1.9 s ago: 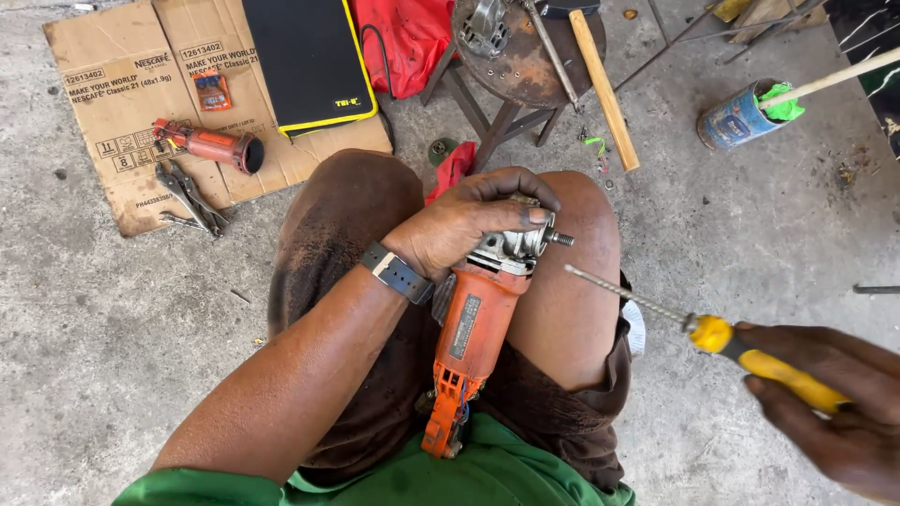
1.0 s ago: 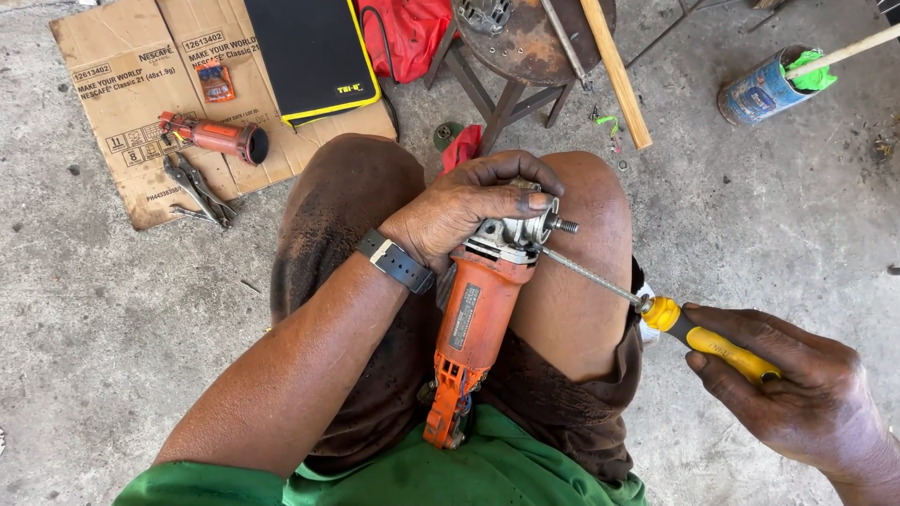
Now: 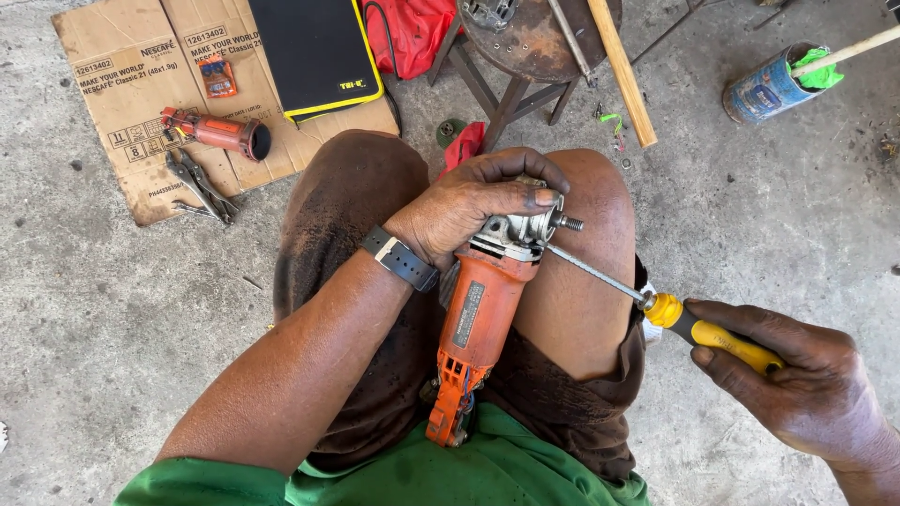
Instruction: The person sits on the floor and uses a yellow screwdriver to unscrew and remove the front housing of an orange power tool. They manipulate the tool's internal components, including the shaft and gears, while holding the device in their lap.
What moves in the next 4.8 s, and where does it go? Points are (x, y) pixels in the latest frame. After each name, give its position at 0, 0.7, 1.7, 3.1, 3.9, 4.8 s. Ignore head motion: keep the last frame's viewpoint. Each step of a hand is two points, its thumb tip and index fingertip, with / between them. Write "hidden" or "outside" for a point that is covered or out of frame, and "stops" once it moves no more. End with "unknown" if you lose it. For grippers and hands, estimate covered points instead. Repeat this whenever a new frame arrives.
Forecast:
yellow and black screwdriver: (665, 311) (675, 297) (692, 291) (691, 299) (681, 314) (694, 313)
right hand: (699, 359)/(692, 312) (715, 326)/(700, 280) (725, 324)/(722, 272) (730, 331)/(706, 275) (721, 325)/(689, 304) (732, 350)/(709, 309)

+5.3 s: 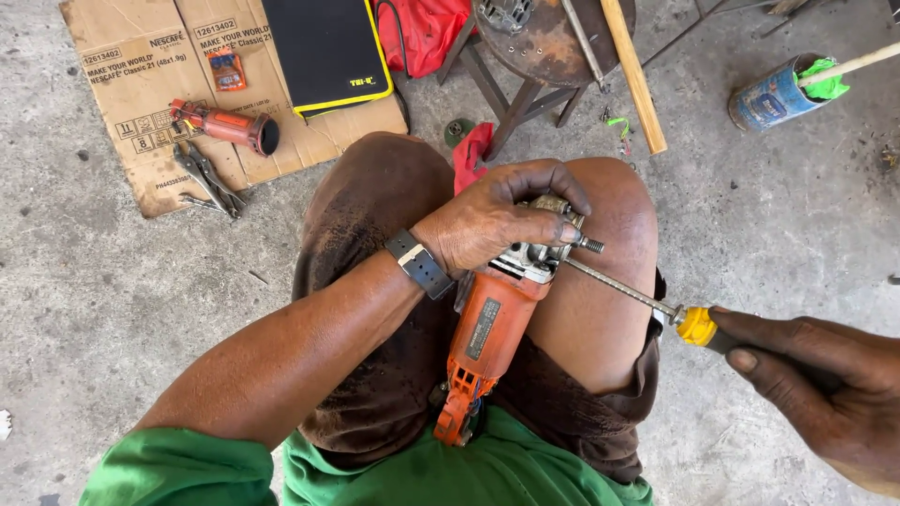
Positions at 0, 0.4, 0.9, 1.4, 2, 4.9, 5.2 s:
orange angle grinder: (498, 312) (492, 308) (462, 301) (467, 294) (467, 300) stops
yellow and black screwdriver: (696, 326) (821, 326) (718, 308) (701, 307) (704, 308) (707, 278) (702, 275)
left hand: (572, 230)/(579, 214) (547, 239)/(573, 200) (482, 251)/(528, 215) (500, 247)/(540, 211) (513, 245)/(538, 211) stops
right hand: (737, 360)/(714, 310) (863, 384)/(844, 318) (756, 362)/(768, 290) (745, 349)/(736, 293) (769, 328)/(734, 295) (854, 324)/(827, 281) (862, 316)/(825, 284)

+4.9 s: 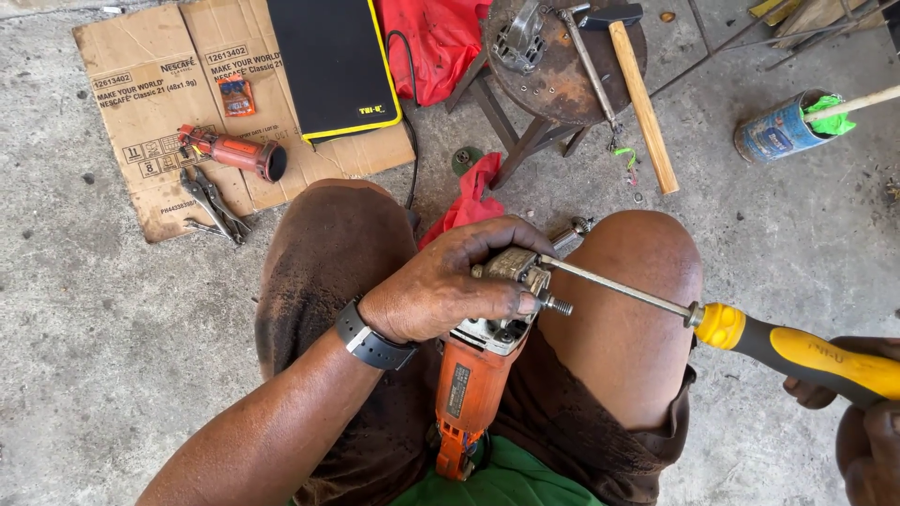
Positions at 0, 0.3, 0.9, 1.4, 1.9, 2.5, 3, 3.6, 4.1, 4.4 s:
yellow and black screwdriver: (721, 326) (718, 325) (701, 340) (700, 326) (712, 350) (695, 373) (693, 362) (690, 343) (713, 331) (712, 347)
left hand: (533, 301)/(550, 262) (533, 301)/(552, 265) (528, 296)/(548, 263) (525, 295)/(545, 262) (521, 318)/(558, 271) (522, 315)/(556, 273) (534, 303)/(552, 266) (536, 301)/(551, 266) (546, 305)/(560, 266) (553, 308)/(568, 275)
right hand: (877, 385)/(848, 337) (888, 382)/(847, 343) (848, 408)/(837, 375) (876, 390)/(824, 364) (869, 429)/(825, 375) (818, 436)/(832, 430) unknown

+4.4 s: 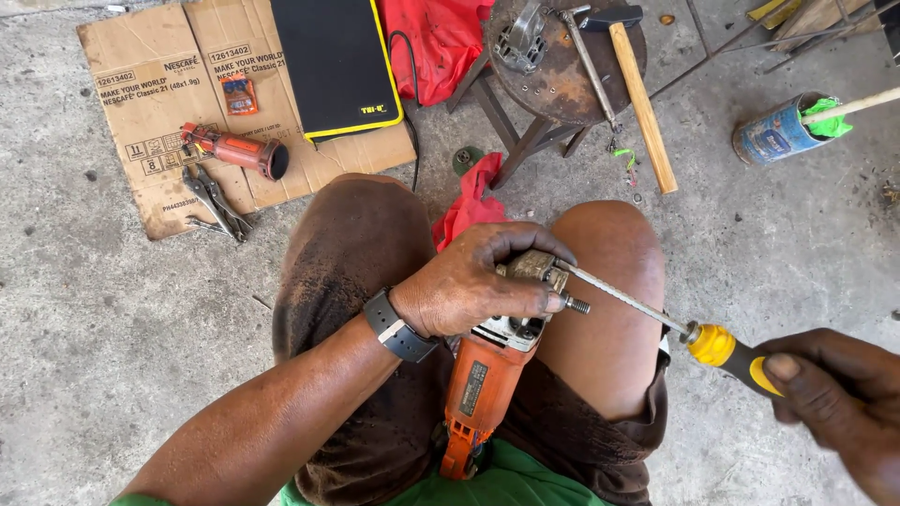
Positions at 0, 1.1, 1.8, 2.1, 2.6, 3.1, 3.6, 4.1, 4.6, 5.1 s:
orange angle grinder: (494, 358) (509, 359) stops
yellow and black screwdriver: (712, 344) (721, 354) (721, 353) (712, 357) (719, 356) (711, 361) (725, 363) (714, 380) (719, 375) (710, 363)
left hand: (555, 304)/(570, 271) (579, 305)/(597, 275) (582, 309)/(588, 278) (581, 309)/(585, 275) (582, 313)/(590, 276) (582, 315)/(590, 276) (570, 317)/(594, 265) (556, 331)/(580, 287) (569, 322)/(584, 288) (575, 315)/(581, 286)
right hand: (782, 364)/(752, 367) (758, 398)/(766, 377) (766, 405)/(777, 361) (763, 397)/(750, 370) (751, 396)/(778, 351) (737, 393)/(761, 357) (752, 399)/(775, 358) (735, 412)/(770, 374) (741, 404)/(769, 368) (756, 400)/(740, 355)

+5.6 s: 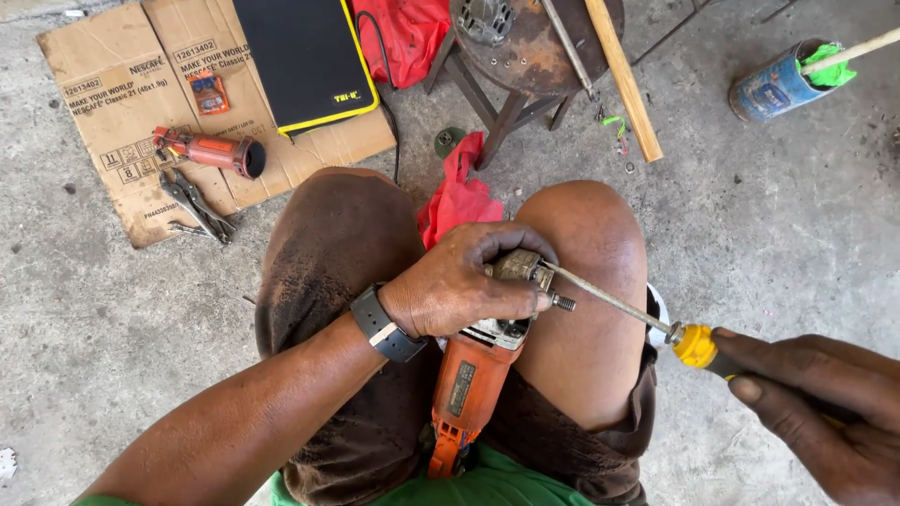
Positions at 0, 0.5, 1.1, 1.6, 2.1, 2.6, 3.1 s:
orange angle grinder: (480, 358) (480, 363) (482, 371) (483, 374) stops
yellow and black screwdriver: (696, 346) (708, 336) (727, 359) (738, 364) (737, 356) (740, 363) (732, 372)
left hand: (549, 306)/(553, 279) (548, 307)/(557, 279) (551, 319)/(570, 283) (554, 322)/(574, 289) (557, 327)/(572, 285) (557, 325)/(564, 288) (555, 325)/(557, 288)
right hand: (736, 392)/(715, 335) (756, 380)/(732, 313) (779, 406)/(753, 344) (800, 391)/(759, 344) (792, 399)/(763, 338) (792, 408)/(770, 345) (775, 412)/(748, 341)

